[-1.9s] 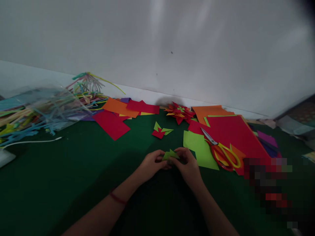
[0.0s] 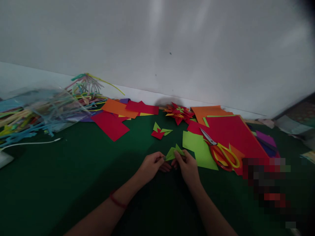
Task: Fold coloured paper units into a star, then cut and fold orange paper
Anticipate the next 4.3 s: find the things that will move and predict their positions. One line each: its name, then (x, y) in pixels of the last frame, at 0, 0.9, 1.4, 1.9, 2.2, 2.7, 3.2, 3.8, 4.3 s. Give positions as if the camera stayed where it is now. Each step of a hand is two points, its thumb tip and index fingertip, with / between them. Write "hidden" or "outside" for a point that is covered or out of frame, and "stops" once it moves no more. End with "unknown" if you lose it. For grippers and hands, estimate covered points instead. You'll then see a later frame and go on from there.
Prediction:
folded green paper unit: (173, 153) (172, 153) (170, 154) (170, 154) (170, 154) (170, 157) (169, 158) (174, 155) (175, 154)
left hand: (168, 157)/(167, 162) (169, 158)/(167, 162) (172, 163)/(169, 162) (171, 159)/(171, 167) (169, 158)/(169, 166) (172, 165)/(173, 169) (171, 168)/(172, 171) (171, 158)/(171, 167) (171, 160)/(170, 174)
right hand: (176, 152)/(175, 157) (173, 153)/(174, 160) (173, 153)/(174, 159) (171, 155)/(173, 160) (170, 156)/(170, 157) (169, 158)/(172, 162) (168, 160)/(170, 163) (173, 156)/(175, 160) (176, 153)/(179, 157)

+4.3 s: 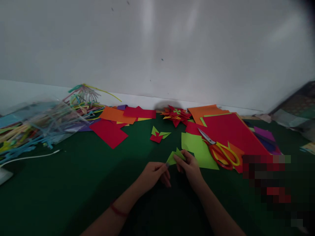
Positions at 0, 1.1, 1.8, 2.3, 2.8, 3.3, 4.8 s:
folded green paper unit: (174, 157) (169, 165) (167, 172) (167, 164) (164, 168) (164, 165) (170, 169)
left hand: (170, 163)/(170, 177) (173, 172)/(177, 177) (169, 163)/(171, 182) (172, 167)/(174, 176) (166, 161)/(168, 166) (162, 154)/(165, 164) (169, 163)/(170, 173)
right hand: (175, 155)/(178, 159) (169, 161)/(173, 169) (169, 159)/(171, 169) (170, 159)/(171, 169) (168, 164)/(169, 172) (169, 162)/(170, 165) (170, 162)/(172, 166)

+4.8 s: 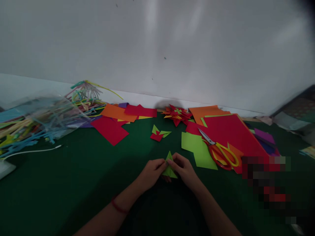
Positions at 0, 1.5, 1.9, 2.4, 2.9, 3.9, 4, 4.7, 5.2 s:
folded green paper unit: (169, 167) (189, 130) (185, 125) (184, 128) (190, 141) (190, 140) (190, 141) (186, 147) (184, 147)
red and green partial paper star: (158, 134) (162, 122) (160, 115) (165, 117) (174, 123) (172, 122) (173, 122) (175, 122) (176, 122)
left hand: (169, 161)/(169, 171) (162, 129)/(161, 128) (163, 123)/(162, 119) (169, 126)/(169, 120) (174, 136)/(177, 126) (172, 133)/(175, 126) (173, 134)/(175, 125) (171, 132)/(172, 132) (173, 132)/(173, 133)
right hand: (169, 160)/(171, 165) (190, 135)/(189, 135) (189, 130)/(188, 123) (187, 133)/(187, 126) (182, 136)/(185, 137) (185, 135)/(184, 136) (186, 135)/(185, 136) (185, 133)/(189, 132) (182, 134)/(191, 141)

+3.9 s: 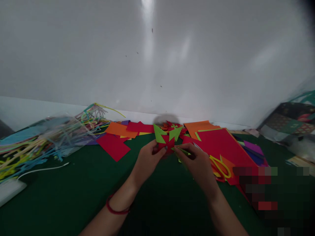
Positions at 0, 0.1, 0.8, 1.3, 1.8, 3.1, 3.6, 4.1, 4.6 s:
folded green paper unit: (181, 153) (181, 154) (178, 158) (177, 159) (177, 159) (177, 159) (176, 159) (193, 136) (173, 147)
red and green partial paper star: (167, 139) (168, 139) (169, 139) (170, 139) (169, 139) (168, 140) (168, 140) (178, 135) (159, 142)
left hand: (167, 148)/(169, 142) (168, 149)/(170, 142) (166, 148)/(167, 147) (168, 147)/(168, 148) (169, 148)/(169, 147) (167, 151)/(169, 149) (166, 149)/(168, 146) (165, 147)/(163, 140) (164, 145)/(165, 139)
right hand: (177, 149)/(177, 150) (177, 149)/(178, 150) (176, 148)/(180, 147) (175, 149)/(182, 154) (176, 148)/(182, 154) (174, 149)/(181, 155) (174, 149)/(179, 142) (182, 145)/(184, 143) (176, 152)/(166, 143)

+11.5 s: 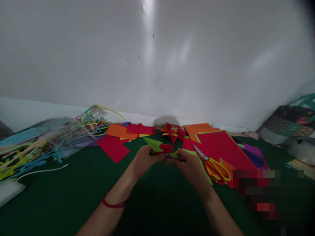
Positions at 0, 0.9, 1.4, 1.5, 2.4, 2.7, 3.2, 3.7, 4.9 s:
folded green paper unit: (174, 155) (173, 154) (173, 151) (173, 151) (180, 151) (171, 146) (174, 154) (173, 156) (169, 174)
red and green partial paper star: (162, 148) (160, 145) (160, 144) (160, 144) (165, 142) (157, 137) (163, 142) (162, 144) (160, 164)
left hand: (165, 155)/(168, 152) (167, 152)/(168, 150) (165, 148)/(168, 149) (165, 148)/(168, 149) (166, 147)/(168, 143) (159, 144)/(159, 141) (165, 150)/(166, 148) (167, 152)/(167, 147) (170, 170)/(169, 158)
right hand: (169, 158)/(174, 162) (170, 157)/(173, 161) (171, 155)/(171, 157) (170, 155)/(170, 156) (183, 152)/(173, 146) (186, 145)/(182, 138) (174, 152)/(174, 156) (173, 153)/(174, 158) (185, 151)/(181, 146)

